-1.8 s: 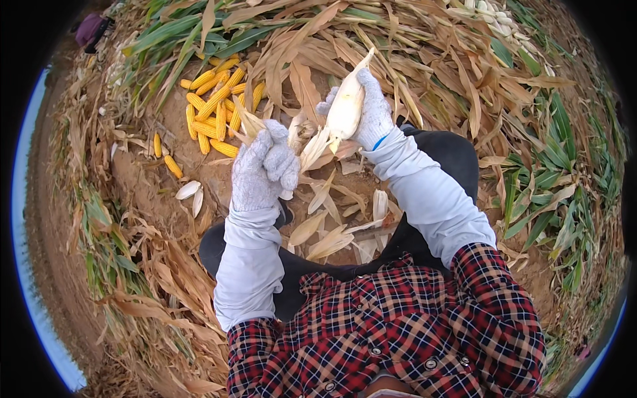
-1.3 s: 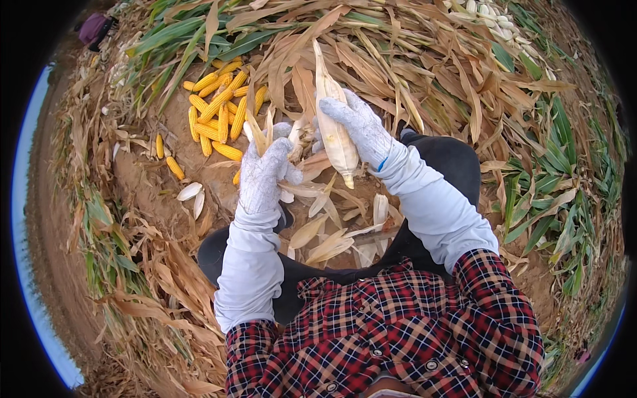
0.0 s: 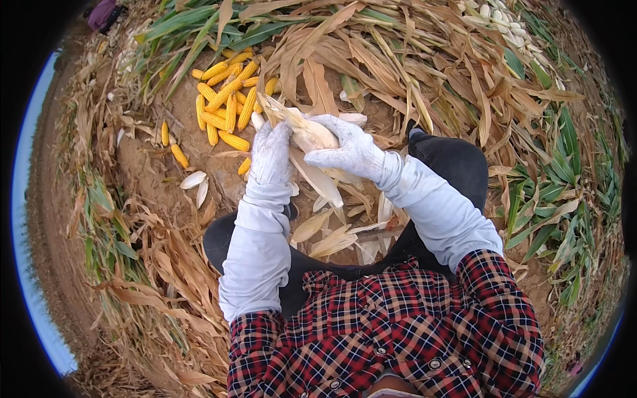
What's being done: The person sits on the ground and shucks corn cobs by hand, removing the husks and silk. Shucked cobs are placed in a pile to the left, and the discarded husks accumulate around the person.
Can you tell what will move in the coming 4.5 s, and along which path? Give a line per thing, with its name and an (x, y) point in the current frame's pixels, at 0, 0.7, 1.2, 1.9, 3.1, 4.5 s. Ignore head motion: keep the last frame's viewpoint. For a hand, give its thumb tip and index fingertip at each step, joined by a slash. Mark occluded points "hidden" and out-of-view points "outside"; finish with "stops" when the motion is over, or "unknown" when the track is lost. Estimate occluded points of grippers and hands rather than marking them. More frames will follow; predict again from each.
plump corn cob with pointed husk: (312, 137) (346, 112) (389, 84) (318, 130) (352, 116) (315, 138)
bunch of pale corn husks: (318, 181) (323, 182) (313, 213) (307, 177) (317, 186) (299, 172)
left hand: (285, 120)/(292, 112) (291, 123)/(306, 127) (306, 174)/(314, 182) (293, 117)/(294, 112) (276, 122)/(296, 125) (289, 129)/(289, 120)
right hand: (308, 158)/(308, 124) (348, 91)/(340, 96) (408, 57)/(388, 64) (309, 149)/(315, 124) (357, 86)/(344, 95) (308, 160)/(315, 122)

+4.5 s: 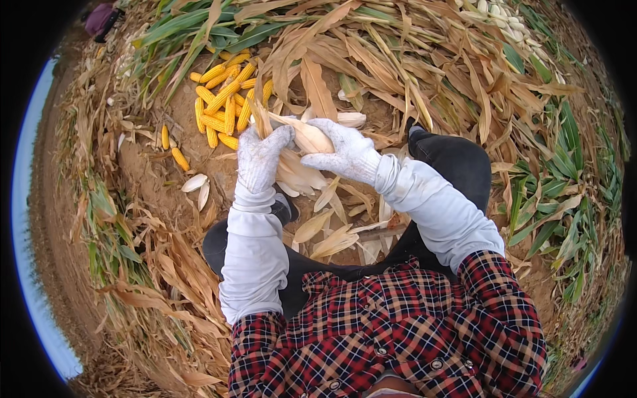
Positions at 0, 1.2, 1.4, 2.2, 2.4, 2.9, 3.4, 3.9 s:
plump corn cob with pointed husk: (312, 139) (352, 115) (372, 98) (330, 165) (315, 144) stops
bunch of pale corn husks: (297, 174) (302, 207) (285, 232) (294, 181) (295, 177) (293, 183) (296, 183) (304, 181)
thin wooden husking peg: (258, 116) (260, 126) (260, 124) (259, 118) (260, 115) (270, 121) (271, 121) (265, 119)
left hand: (285, 132)/(285, 123) (286, 150)/(298, 148) (280, 184)/(295, 180) (289, 129)/(295, 118) (285, 121)/(287, 117) (293, 132)/(291, 133) (291, 132)/(292, 135) (289, 130)/(289, 126)
right hand: (305, 162)/(311, 123) (351, 84)/(342, 92) (380, 66)/(366, 74) (321, 135)/(292, 158) (302, 157)/(304, 130) (304, 155)/(308, 132) (305, 157)/(309, 128) (305, 151)/(304, 131)

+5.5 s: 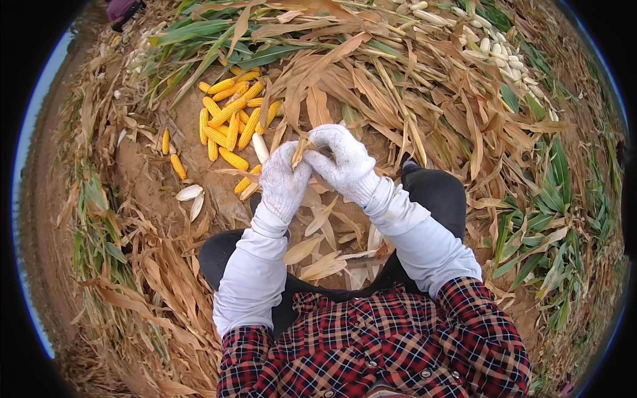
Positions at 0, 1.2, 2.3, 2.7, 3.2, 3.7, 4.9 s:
plump corn cob with pointed husk: (320, 159) (348, 138) (367, 159) (339, 175) (341, 186) (344, 182) (328, 193)
bunch of pale corn husks: hidden (341, 197) (326, 297) (338, 261) (339, 260) (335, 257) (145, 245)
thin wooden husking peg: (300, 151) hidden (282, 240) (319, 198) (329, 208) (329, 211) hidden
left hand: (310, 159)/(304, 147) (318, 151)/(327, 138) (297, 241)/(304, 237) (336, 211)/(333, 202) (349, 222)/(339, 209) (344, 222)/(337, 216) (138, 218)/(121, 224)
right hand: (307, 156)/(313, 141) (346, 123)/(341, 108) (371, 139)/(371, 139) (345, 150)/(341, 145) (347, 151)/(328, 162) (354, 150)/(328, 159) (321, 184)/(313, 169)

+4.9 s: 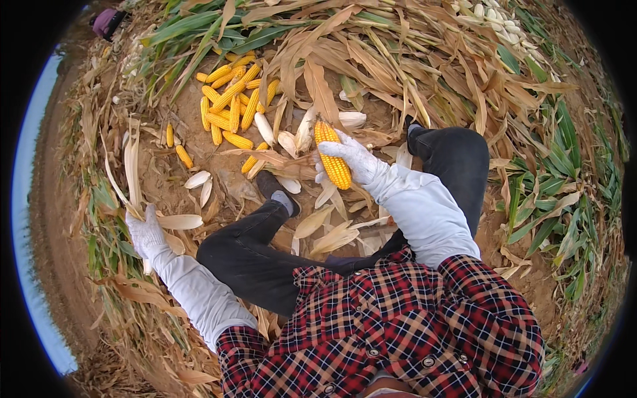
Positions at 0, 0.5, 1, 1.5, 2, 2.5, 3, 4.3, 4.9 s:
plump corn cob with pointed husk: (332, 155) (323, 156) (325, 150) (355, 137) (327, 157) (276, 148) (273, 158) (190, 92) (190, 92)
bunch of pale corn husks: (154, 224) (194, 273) (194, 273) (194, 273) (194, 273) (194, 273) hidden hidden hidden
thin wooden husking peg: hidden (287, 150) (310, 164) (316, 179) (318, 160) (250, 141) hidden hidden hidden
left hand: (148, 203)/(131, 212) (307, 158)/(296, 149) (300, 162)/(302, 146) (321, 186)/(307, 178) (336, 162)/(322, 145) (255, 143)/(285, 132) (267, 144)/(272, 149) (395, 245)/(387, 235) (277, 158)/(277, 163)
right hand: (323, 146)/(315, 134) (304, 184)/(304, 137) (308, 166)/(319, 131) (362, 105)/(332, 115) (342, 132)/(333, 127) (351, 137)/(346, 122) (373, 172)/(367, 150) (387, 157)/(373, 129) (386, 162)/(370, 132)

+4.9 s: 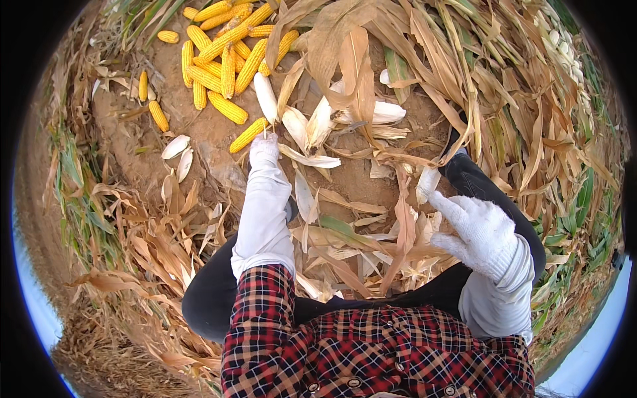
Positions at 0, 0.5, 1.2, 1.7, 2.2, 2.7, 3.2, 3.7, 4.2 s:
slender corn cob with white husk: (266, 98) (266, 98) (263, 90) (275, 86) (450, 231) (411, 186) (422, 199) (424, 220) (440, 230)
thin wooden husking peg: hidden hidden hidden (266, 135) (283, 98) (242, 49) (235, 53) (270, 63) (294, 85)
left hand: (277, 131)/(275, 136) (276, 132)/(274, 130) (266, 105)/(274, 113) (297, 132)/(294, 113) (294, 107)/(296, 39) (294, 50)/(303, 41) (296, 54)/(301, 49) (332, 75)/(328, 62) (353, 110)/(343, 62)
right hand: (440, 241)/(437, 196) (436, 244)/(433, 194) (433, 243)/(429, 194) (446, 166)/(407, 146) (434, 193)/(380, 143) (384, 184)/(361, 121) (400, 158)/(350, 139) (389, 151)/(348, 140) (392, 147)/(345, 137)

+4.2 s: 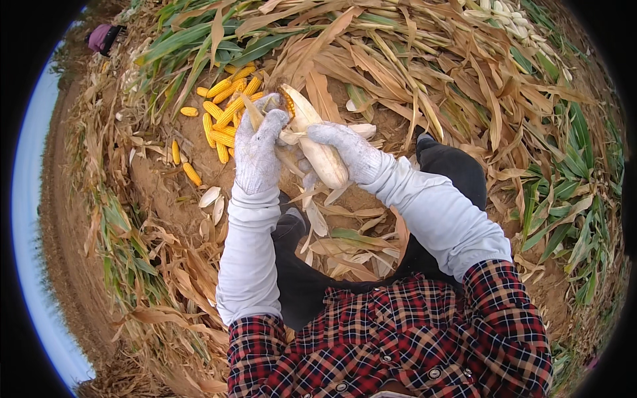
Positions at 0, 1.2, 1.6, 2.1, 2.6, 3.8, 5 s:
slender corn cob with white husk: (315, 137) (348, 110) (338, 113) (333, 125) (313, 147) (346, 107) (331, 115)
torn white corn husks: hidden (331, 210) (308, 212) (182, 213) (212, 218) stops
thin wooden husking peg: (253, 112) (305, 152) (291, 156) (223, 144) (266, 117) (272, 140) hidden
left hand: (276, 113)/(273, 98) (321, 156)/(335, 163) (295, 158)/(301, 169) (240, 150)/(217, 133) (289, 124)/(289, 116) (293, 145)/(300, 141) (310, 179)/(305, 164)
right hand: (310, 127)/(294, 136) (341, 101)/(340, 105) (327, 108)/(336, 102) (329, 116)/(321, 115) (306, 153)/(309, 129) (346, 96)/(332, 107) (335, 99)/(313, 118)

